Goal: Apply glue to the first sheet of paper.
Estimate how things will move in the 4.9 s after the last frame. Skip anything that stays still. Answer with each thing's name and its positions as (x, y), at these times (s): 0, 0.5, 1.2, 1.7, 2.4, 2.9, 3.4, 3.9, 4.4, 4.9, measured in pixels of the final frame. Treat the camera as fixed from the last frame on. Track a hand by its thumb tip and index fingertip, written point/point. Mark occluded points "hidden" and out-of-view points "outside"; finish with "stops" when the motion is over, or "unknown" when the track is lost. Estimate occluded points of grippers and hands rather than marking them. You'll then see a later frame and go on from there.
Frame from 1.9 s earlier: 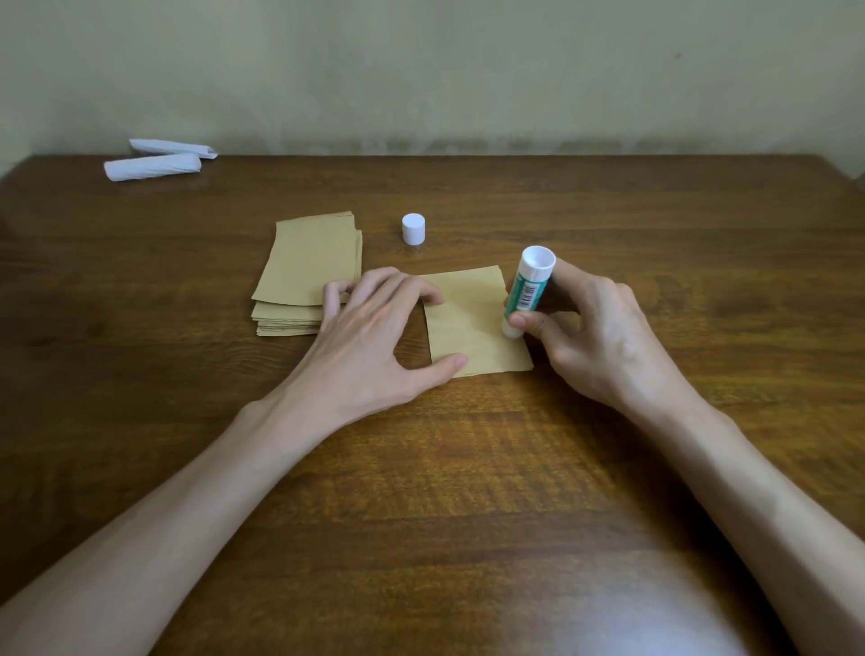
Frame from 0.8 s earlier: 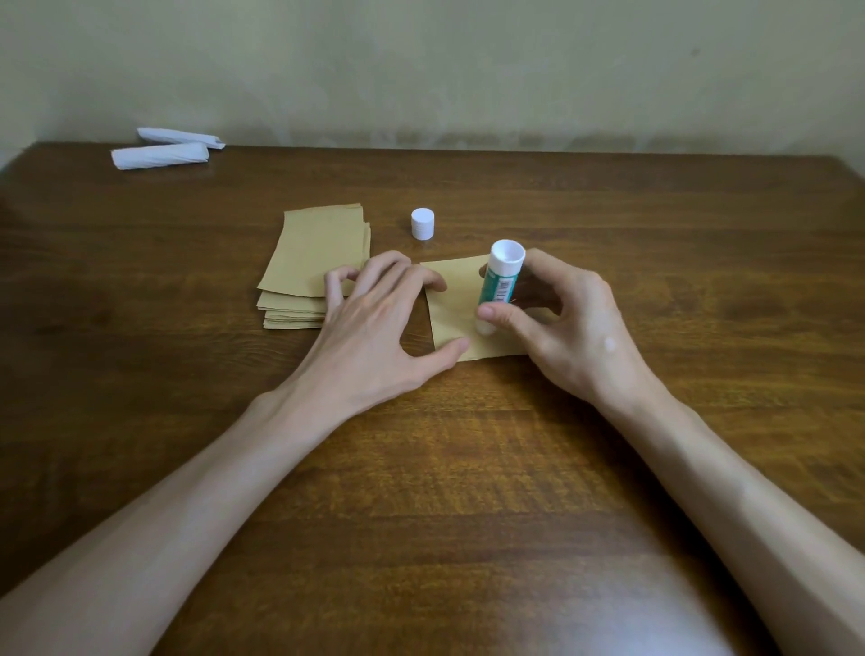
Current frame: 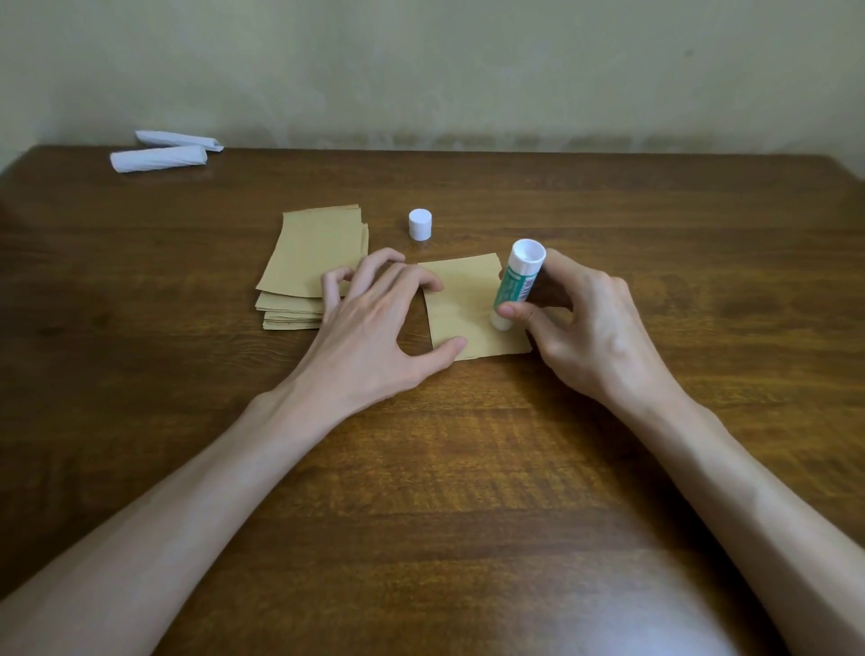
green and white glue stick: (515, 284) (546, 265) (489, 290) (506, 295) (542, 280) (509, 281) (490, 290) (502, 292) (527, 289) (513, 282)
right hand: (505, 303)/(509, 277) (529, 280)/(541, 265) (477, 314)/(479, 284) (497, 317)/(493, 291) (530, 298)/(528, 275) (498, 298)/(495, 274) (473, 314)/(480, 281) (490, 317)/(492, 290) (511, 314)/(515, 282) (498, 302)/(499, 276)

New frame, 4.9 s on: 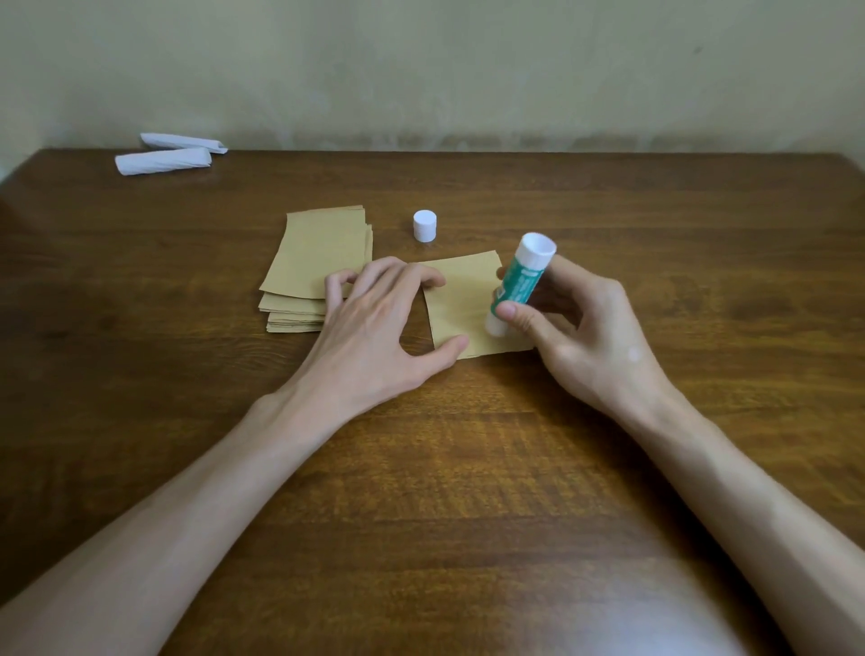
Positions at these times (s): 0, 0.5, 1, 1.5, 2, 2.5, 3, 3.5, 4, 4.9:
green and white glue stick: (519, 284) (497, 297) (496, 304) (516, 305) (540, 301) (541, 284) (503, 303) (526, 308) (566, 281) (497, 293)
brown paper sheet: (473, 304) (471, 304) (469, 304) (473, 304) (473, 304) (474, 303) (473, 304) (474, 304) (474, 302) (494, 342)
left hand: (465, 339)/(441, 282) (465, 340)/(441, 284) (464, 339)/(439, 285) (466, 339)/(440, 286) (464, 337)/(439, 285) (465, 337)/(440, 285) (466, 337)/(441, 281) (466, 337)/(440, 283) (466, 341)/(443, 290) (477, 362)/(460, 295)
right hand: (504, 305)/(505, 278) (477, 327)/(492, 292) (486, 331)/(476, 296) (509, 334)/(500, 307) (532, 329)/(522, 297) (521, 314)/(520, 284) (490, 328)/(492, 296) (522, 331)/(507, 303) (559, 303)/(549, 273) (488, 318)/(487, 288)

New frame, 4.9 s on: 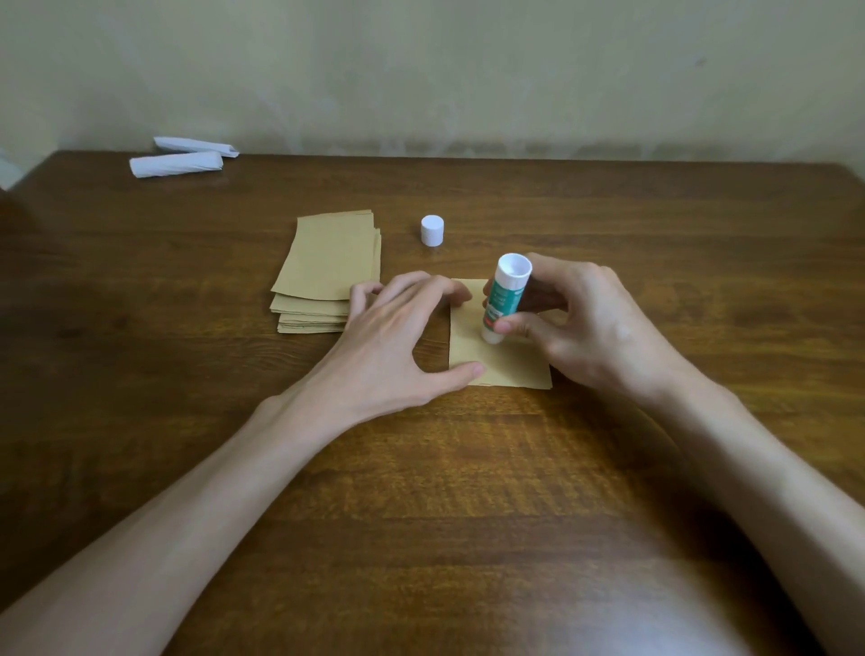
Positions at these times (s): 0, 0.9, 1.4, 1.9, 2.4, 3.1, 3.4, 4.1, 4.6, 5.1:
green and white glue stick: (504, 298) (495, 249) (500, 241) (495, 260) (480, 283) (470, 255) (468, 241) (473, 279) (464, 257) (498, 215)
left hand: (484, 364)/(467, 299) (481, 365)/(469, 299) (482, 364)/(468, 298) (482, 364)/(463, 291) (482, 365)/(449, 284) (481, 367)/(448, 278) (481, 366)/(444, 277) (482, 364)/(440, 293) (481, 362)/(441, 278) (482, 364)/(449, 303)
right hand: (495, 322)/(494, 293) (492, 271)/(493, 256) (491, 262)/(496, 242) (486, 286)/(484, 253) (470, 308)/(472, 287) (463, 277)/(460, 257) (462, 262)/(464, 242) (461, 305)/(469, 272) (458, 277)/(457, 253) (481, 237)/(494, 216)

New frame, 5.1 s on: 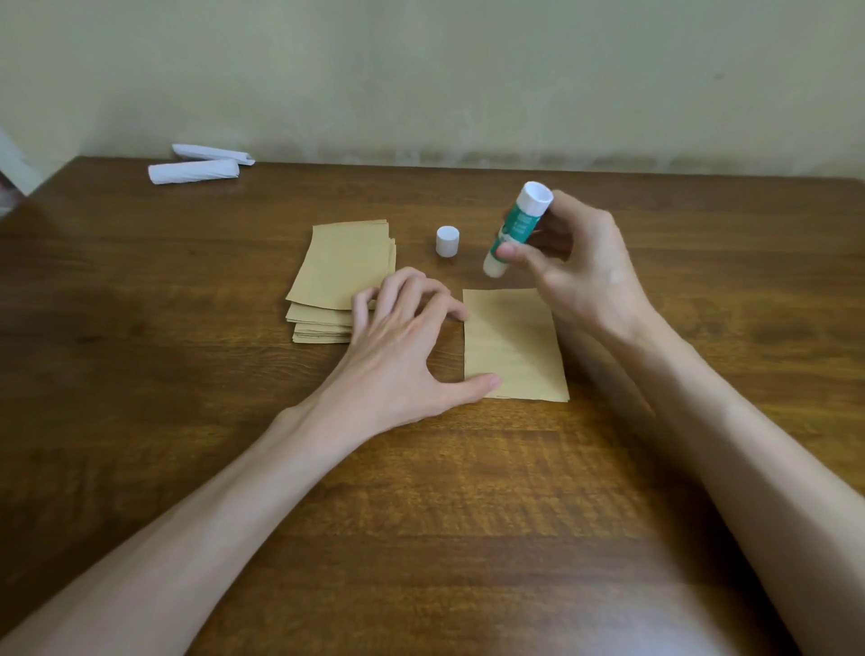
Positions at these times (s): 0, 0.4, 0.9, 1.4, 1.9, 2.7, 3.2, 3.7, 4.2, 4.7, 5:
green and white glue stick: (516, 229) (503, 286) (502, 256) (544, 275) (562, 245) (506, 273) (499, 288) (497, 294) (500, 303) (505, 319) (514, 337)
brown paper sheet: (512, 344) (512, 345) (513, 344) (514, 344) (514, 344) (516, 345) (524, 346) (523, 348) (523, 349) (527, 360) (533, 345)
left hand: (499, 379)/(465, 315) (497, 379)/(465, 317) (498, 380)/(465, 320) (499, 380)/(467, 317) (499, 380)/(480, 329) (487, 365)/(469, 319) (505, 362)/(482, 284) (506, 379)/(474, 294) (466, 346)/(475, 288) (454, 348)/(479, 290) (453, 348)/(483, 281)
right hand: (499, 250)/(512, 229) (495, 306)/(502, 288) (498, 276)/(506, 257) (526, 295)/(538, 265) (545, 261)/(562, 237) (489, 290)/(500, 268) (493, 311)/(486, 286) (487, 316)/(489, 294) (490, 324)/(490, 301) (498, 342)/(490, 311) (504, 363)/(495, 330)

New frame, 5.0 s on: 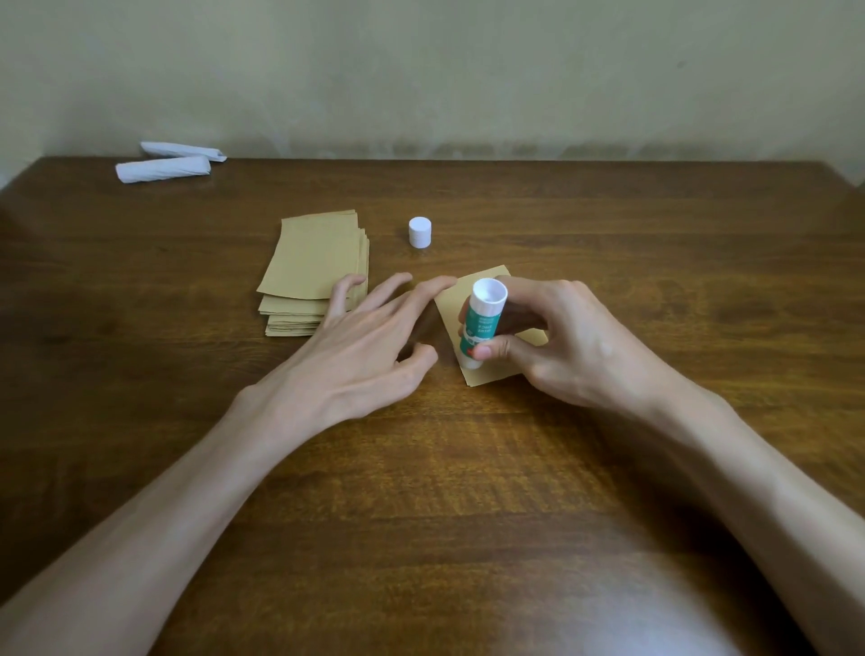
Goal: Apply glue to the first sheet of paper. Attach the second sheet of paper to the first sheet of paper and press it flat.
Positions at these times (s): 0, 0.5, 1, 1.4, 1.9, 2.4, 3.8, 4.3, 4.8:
green and white glue stick: (481, 322) (536, 282) (496, 298) (520, 323) (538, 308) (569, 255) (479, 210) (469, 204) (469, 204)
brown paper sheet: (501, 330) (489, 322) (499, 342) (488, 324) (497, 329) (493, 324) (466, 349) stops
brown paper sheet: (312, 254) (312, 254) (312, 254) (312, 254) (312, 254) (312, 254) (312, 254) (315, 255) (284, 241)
left hand: (424, 336)/(452, 268) (436, 336)/(453, 273) (472, 354)/(457, 266) (473, 358)/(454, 263) (471, 358)/(451, 266) (473, 362)/(448, 263) (406, 297)/(395, 275) (305, 246)/(260, 220) (274, 245)/(240, 221)
right hand: (473, 348)/(462, 316) (522, 317)/(510, 285) (483, 322)/(485, 297) (512, 352)/(496, 317) (524, 333)/(522, 304) (547, 274)/(558, 250) (471, 219)/(486, 195) (481, 213)/(520, 176) (484, 234)/(510, 205)

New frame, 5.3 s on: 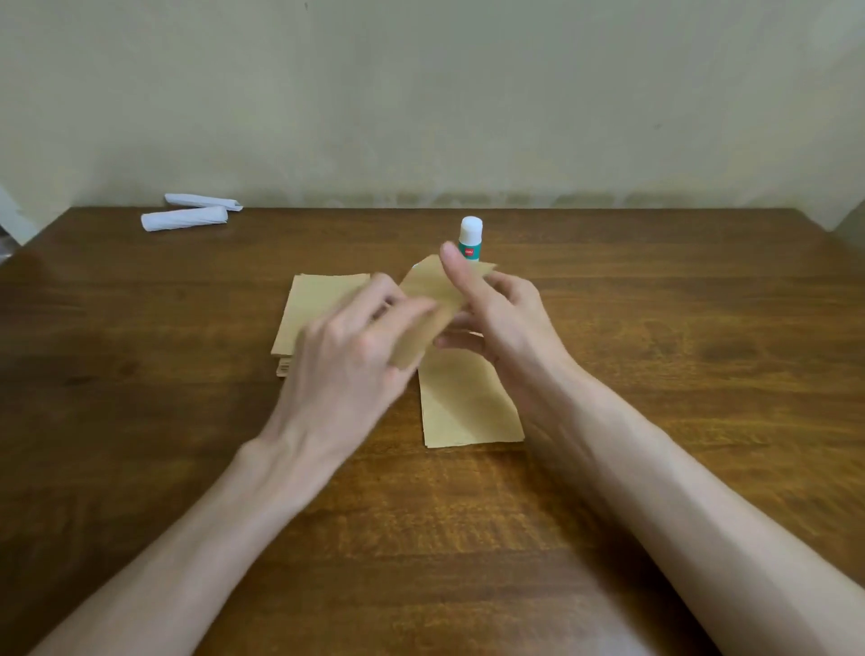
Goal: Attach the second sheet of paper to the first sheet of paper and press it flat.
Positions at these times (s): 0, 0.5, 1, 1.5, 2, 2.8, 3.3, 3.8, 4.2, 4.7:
brown paper sheet: (432, 298) (476, 353) (494, 359) (478, 375) (468, 368) (456, 345) (494, 352) (470, 376) stops
left hand: (411, 324)/(421, 297) (436, 334)/(430, 322) (391, 319)/(401, 311) (376, 319)/(388, 301) (414, 355)/(442, 342) (430, 321)/(403, 257) (397, 319)/(392, 285) (380, 320)/(387, 293) (381, 323)/(391, 298) (383, 327)/(395, 307)
right hand: (445, 258)/(429, 285) (469, 316)/(467, 308) (498, 325)/(518, 314) (483, 337)/(500, 318) (472, 334)/(485, 312) (475, 322)/(475, 331) (502, 313)/(513, 311) (474, 329)/(494, 303) stops

